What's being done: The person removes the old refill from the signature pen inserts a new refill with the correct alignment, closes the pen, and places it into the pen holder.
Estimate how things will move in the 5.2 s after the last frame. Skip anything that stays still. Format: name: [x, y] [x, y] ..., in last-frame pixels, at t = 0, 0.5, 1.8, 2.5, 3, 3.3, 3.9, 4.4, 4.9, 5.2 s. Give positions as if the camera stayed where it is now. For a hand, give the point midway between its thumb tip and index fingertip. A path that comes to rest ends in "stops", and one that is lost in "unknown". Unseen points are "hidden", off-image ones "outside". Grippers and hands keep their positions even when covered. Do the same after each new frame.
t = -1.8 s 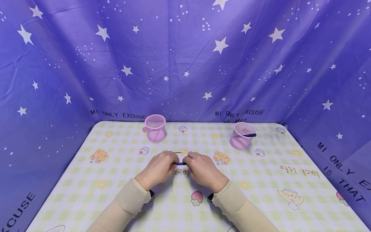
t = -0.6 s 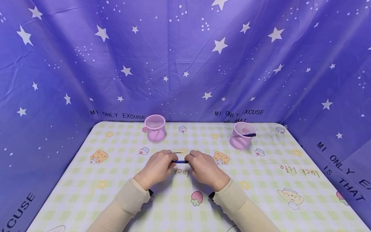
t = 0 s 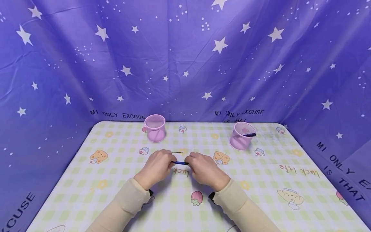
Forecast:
left hand: [179, 164] [178, 161] [175, 160] [181, 162] [182, 163] [183, 163] [184, 164] [185, 163] [184, 158] [183, 158]

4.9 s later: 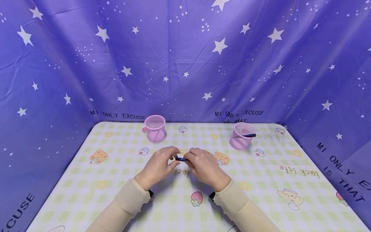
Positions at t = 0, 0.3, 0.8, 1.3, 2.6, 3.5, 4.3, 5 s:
dark blue signature pen: [185, 160] [186, 158] [188, 156] [195, 153] [223, 146] [238, 141] [246, 135] [255, 132]
left hand: [184, 159] [183, 158] [184, 157] [190, 154] [215, 150] [230, 147] [239, 145] [245, 143]
right hand: [190, 161] [191, 160] [193, 157] [200, 155] [228, 147] [240, 141] [252, 136] [263, 132]

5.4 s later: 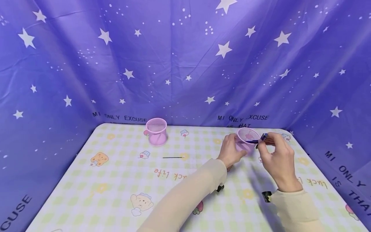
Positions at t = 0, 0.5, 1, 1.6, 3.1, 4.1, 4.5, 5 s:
dark blue signature pen: [261, 139] [264, 139] [263, 138] [263, 139] [259, 138] [256, 140] [253, 141] [251, 141]
right hand: [270, 139] [272, 138] [272, 138] [272, 138] [270, 136] [268, 134] [264, 136] [262, 138]

